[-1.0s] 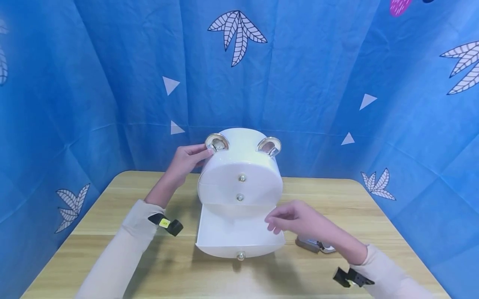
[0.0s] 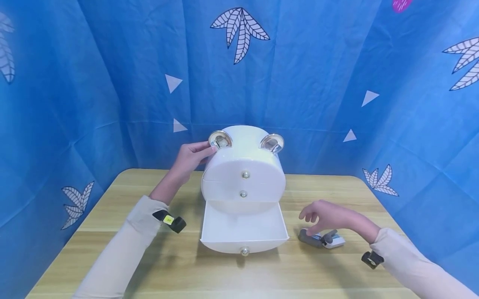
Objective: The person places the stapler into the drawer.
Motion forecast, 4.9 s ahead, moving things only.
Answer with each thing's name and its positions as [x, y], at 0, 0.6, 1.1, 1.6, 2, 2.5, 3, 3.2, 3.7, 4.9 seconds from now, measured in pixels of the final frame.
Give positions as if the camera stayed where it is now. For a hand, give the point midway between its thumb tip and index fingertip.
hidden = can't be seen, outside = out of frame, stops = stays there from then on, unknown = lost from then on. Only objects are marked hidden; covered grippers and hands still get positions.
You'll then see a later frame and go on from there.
small gray and white stapler: [311, 238] [310, 237] [309, 236] [306, 217] [294, 212] [278, 220] [270, 225] [266, 227] [265, 232] [251, 233]
right hand: [301, 229] [309, 243] [310, 239] [304, 223] [292, 218] [281, 226] [272, 230] [270, 231] [270, 235] [253, 233]

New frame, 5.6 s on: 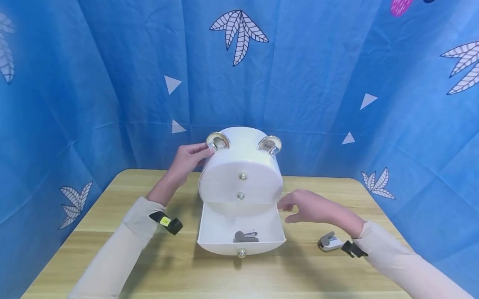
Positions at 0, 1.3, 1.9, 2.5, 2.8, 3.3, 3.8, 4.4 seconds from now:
small gray and white stapler: [330, 242] [329, 242] [327, 240] [319, 232] [314, 222] [305, 211] [291, 212] [274, 217]
right hand: [280, 218] [331, 248] [331, 244] [322, 235] [314, 226] [302, 214] [289, 214] [274, 220]

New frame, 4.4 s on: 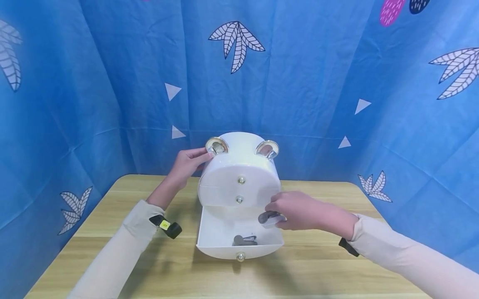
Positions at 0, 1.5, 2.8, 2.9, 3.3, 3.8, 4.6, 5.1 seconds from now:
small gray and white stapler: [272, 218] [262, 218] [241, 224] stops
right hand: [272, 222] [266, 224] [261, 223] [261, 223] [249, 222] [235, 247] [244, 279] [237, 264]

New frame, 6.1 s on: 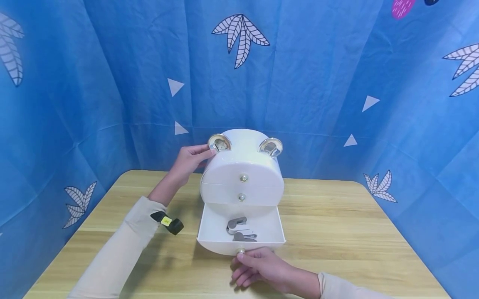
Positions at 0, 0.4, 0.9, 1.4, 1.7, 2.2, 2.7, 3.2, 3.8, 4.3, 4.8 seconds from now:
white drawer with pearl knob: [242, 233] [242, 232] [242, 229] [242, 226] [241, 224] [240, 220] [240, 216] [239, 213] stops
right hand: [231, 264] [231, 261] [232, 257] [232, 253] [232, 247] [231, 239] [233, 232] [231, 226] [232, 222] stops

